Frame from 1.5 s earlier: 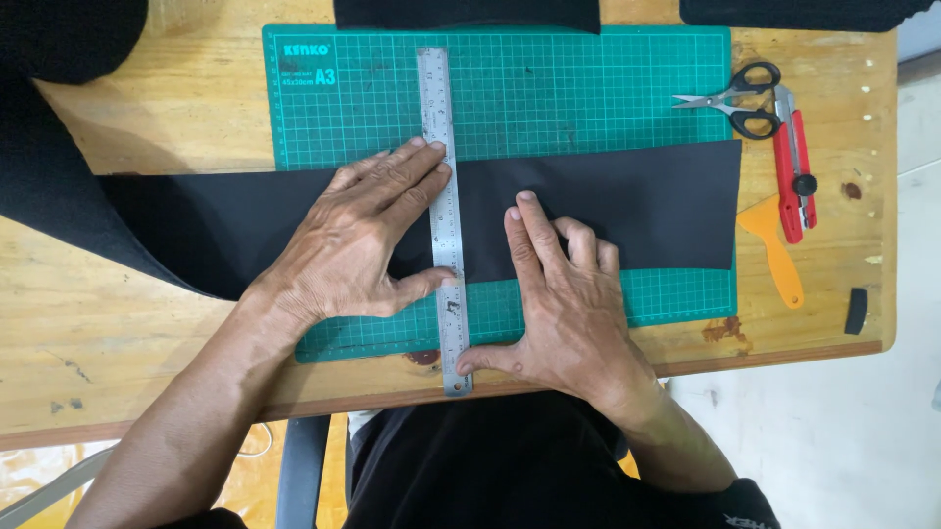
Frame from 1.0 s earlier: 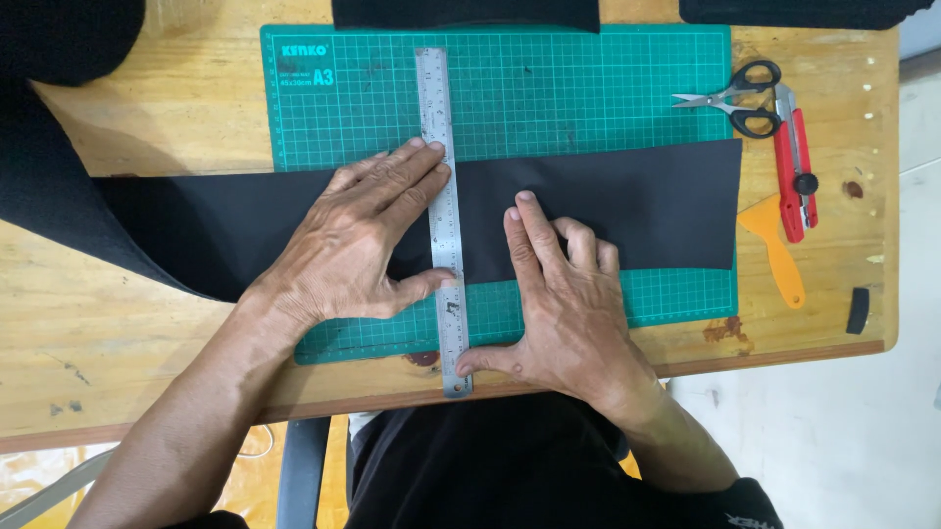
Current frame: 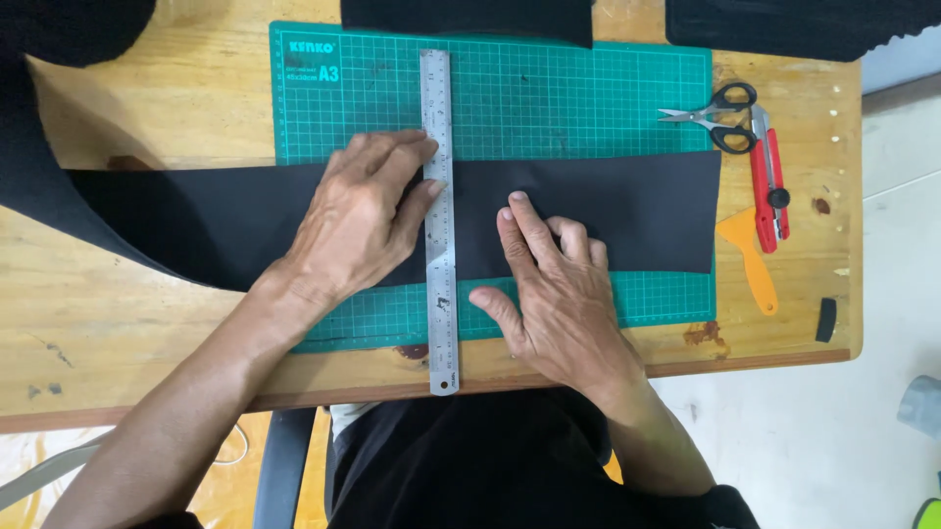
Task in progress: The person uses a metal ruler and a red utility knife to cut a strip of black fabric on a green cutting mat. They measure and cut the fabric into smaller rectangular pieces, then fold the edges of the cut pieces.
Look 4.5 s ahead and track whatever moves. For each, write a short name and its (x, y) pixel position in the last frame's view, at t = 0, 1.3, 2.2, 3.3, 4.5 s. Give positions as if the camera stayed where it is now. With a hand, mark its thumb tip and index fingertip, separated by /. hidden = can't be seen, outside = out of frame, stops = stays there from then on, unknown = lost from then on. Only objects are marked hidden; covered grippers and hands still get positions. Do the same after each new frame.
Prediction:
metal ruler: (440, 222) (414, 224) (430, 225) (437, 221) (476, 225)
left hand: (437, 184)/(433, 147) (417, 123)/(394, 69) (437, 250)/(436, 148) (451, 138)/(415, 65) (484, 247)/(473, 177)
right hand: (472, 297)/(503, 210) (487, 277)/(503, 212) (484, 278)/(502, 211) (488, 279)/(502, 213) (512, 270)/(505, 213)

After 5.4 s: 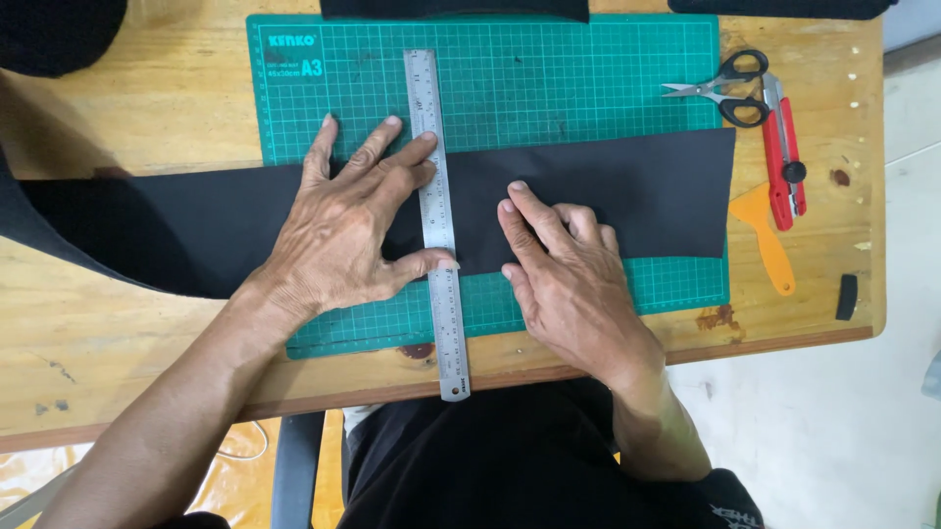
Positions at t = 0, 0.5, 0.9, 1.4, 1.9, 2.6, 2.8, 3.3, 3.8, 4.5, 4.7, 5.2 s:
right hand: (507, 269)/(502, 205) (507, 270)/(501, 205) (506, 271)/(503, 206) (505, 271)/(502, 206) (505, 270)/(503, 205) (506, 270)/(503, 204) (486, 281)/(502, 205) (456, 353)/(504, 203) (444, 358)/(505, 203) (447, 370)/(505, 204) stops

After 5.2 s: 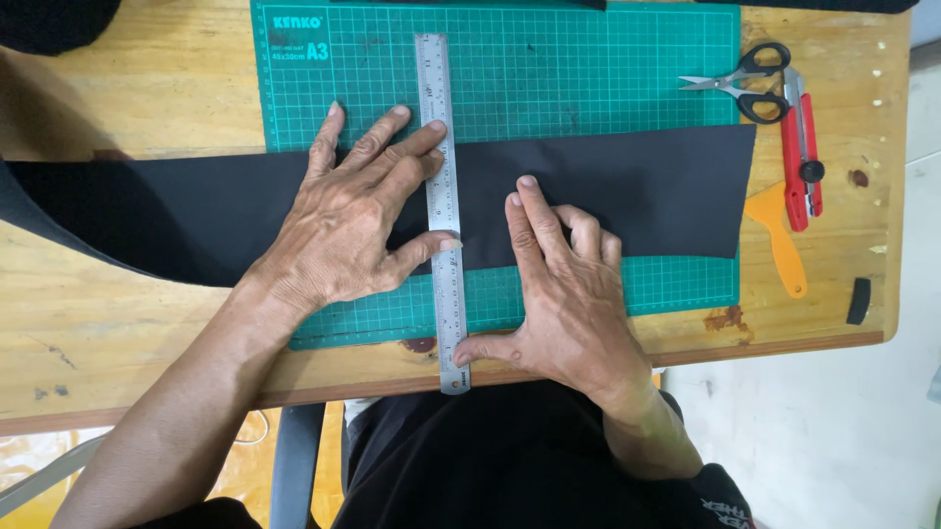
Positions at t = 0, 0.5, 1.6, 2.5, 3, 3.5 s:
left hand: (456, 245)/(436, 162) (455, 246)/(436, 165) (443, 282)/(437, 165) (445, 303)/(442, 178) (449, 283)/(440, 179) (450, 274)/(446, 179)
right hand: (450, 365)/(513, 198) (451, 363)/(515, 198) (453, 363)/(513, 198) (452, 364)/(513, 198) (464, 361)/(512, 202) (801, 143)/(813, 137)

